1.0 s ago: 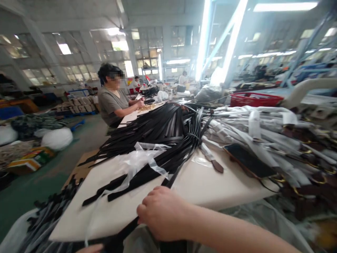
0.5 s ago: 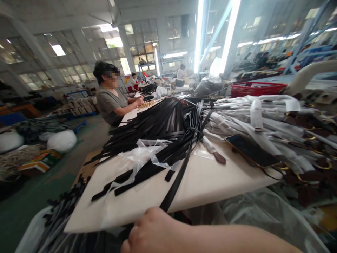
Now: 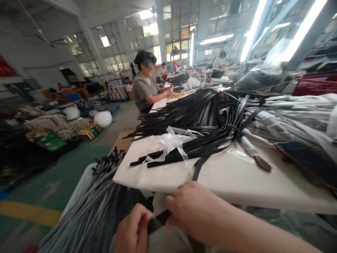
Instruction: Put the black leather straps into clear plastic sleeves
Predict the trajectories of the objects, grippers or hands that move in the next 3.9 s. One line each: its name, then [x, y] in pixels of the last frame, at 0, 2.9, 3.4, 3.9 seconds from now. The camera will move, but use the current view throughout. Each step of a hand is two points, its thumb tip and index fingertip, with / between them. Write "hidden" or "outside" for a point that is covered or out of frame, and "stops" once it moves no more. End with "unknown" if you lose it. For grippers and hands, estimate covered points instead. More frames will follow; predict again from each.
right hand: [175, 219]/[181, 217] [181, 115]/[181, 112] [181, 113]/[180, 110] [200, 180]/[202, 168]

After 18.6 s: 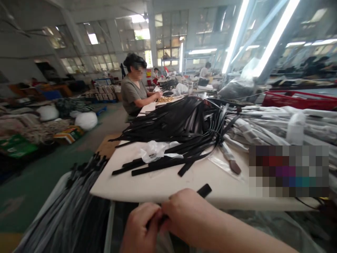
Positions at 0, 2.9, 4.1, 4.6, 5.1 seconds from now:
clear plastic sleeve: hidden [155, 149] hidden hidden outside
left hand: [157, 212]/[159, 225] [141, 165]/[142, 158] unknown
right hand: [171, 228]/[178, 222] [172, 159]/[173, 157] unknown

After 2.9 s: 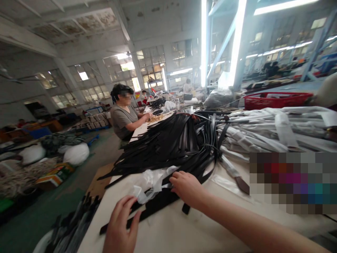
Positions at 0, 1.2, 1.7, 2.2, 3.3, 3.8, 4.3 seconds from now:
clear plastic sleeve: [152, 184] hidden hidden outside hidden outside outside
black leather strap: hidden hidden hidden hidden hidden [208, 186] [227, 221]

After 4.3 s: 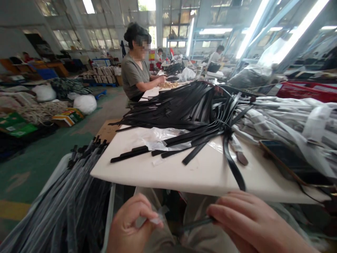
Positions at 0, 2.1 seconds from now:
clear plastic sleeve: [154, 220] outside
black leather strap: [232, 165] [125, 179]
left hand: [162, 214]/[156, 226] [110, 197]/[113, 176]
right hand: [219, 219]/[208, 221] [143, 162]/[151, 171]

